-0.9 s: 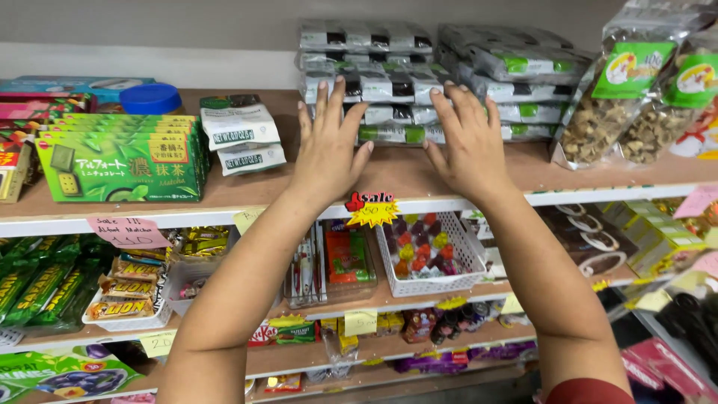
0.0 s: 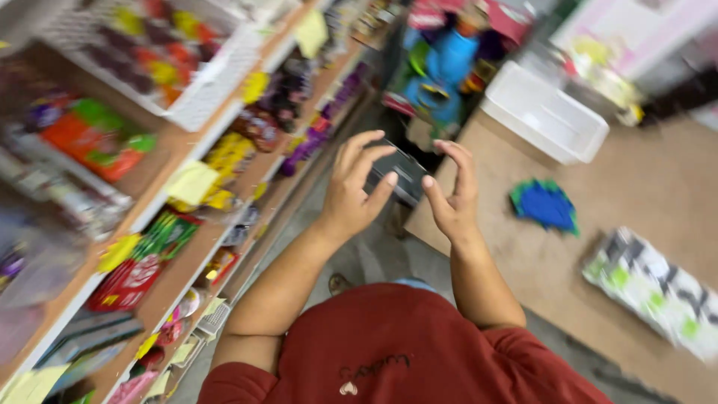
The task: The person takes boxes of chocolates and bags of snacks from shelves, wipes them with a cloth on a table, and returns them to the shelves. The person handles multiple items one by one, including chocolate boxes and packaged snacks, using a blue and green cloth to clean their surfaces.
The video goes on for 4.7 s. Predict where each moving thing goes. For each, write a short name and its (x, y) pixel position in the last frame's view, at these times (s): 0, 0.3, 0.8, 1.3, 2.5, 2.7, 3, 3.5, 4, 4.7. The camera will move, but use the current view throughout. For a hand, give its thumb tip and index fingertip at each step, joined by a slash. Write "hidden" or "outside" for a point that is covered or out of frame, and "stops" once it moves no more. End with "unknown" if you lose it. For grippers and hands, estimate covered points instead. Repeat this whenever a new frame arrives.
silver, black and green seaweed snack multipack: (657, 290) (657, 290) (679, 247) (676, 250) (265, 112) outside outside outside hidden hidden
left hand: (397, 177)/(393, 150) (526, 186)/(530, 169) (610, 236)/(604, 216) (619, 232)/(616, 214) (156, 235)/(123, 187) outside outside outside outside (28, 44)/outside
right hand: (428, 176)/(446, 146) (538, 205)/(564, 181) outside outside (387, 75)/(360, 57) outside unknown

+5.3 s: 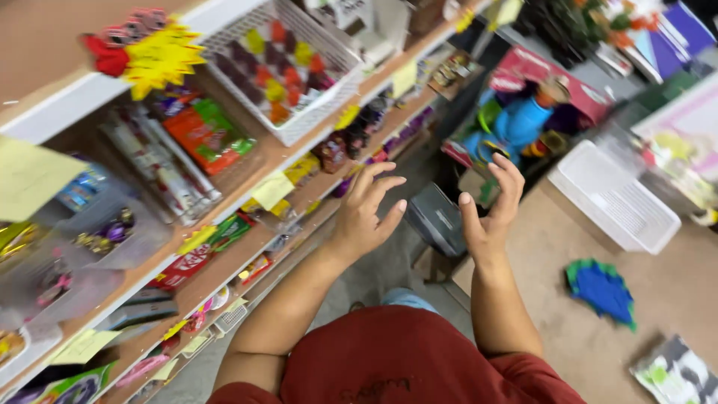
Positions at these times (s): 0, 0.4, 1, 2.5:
left hand: (402, 204)/(400, 180) (496, 211)/(497, 172) (447, 272)/(410, 247) outside
right hand: (459, 193)/(489, 167) (507, 222)/(546, 188) (468, 275)/(470, 232) outside/(325, 371)

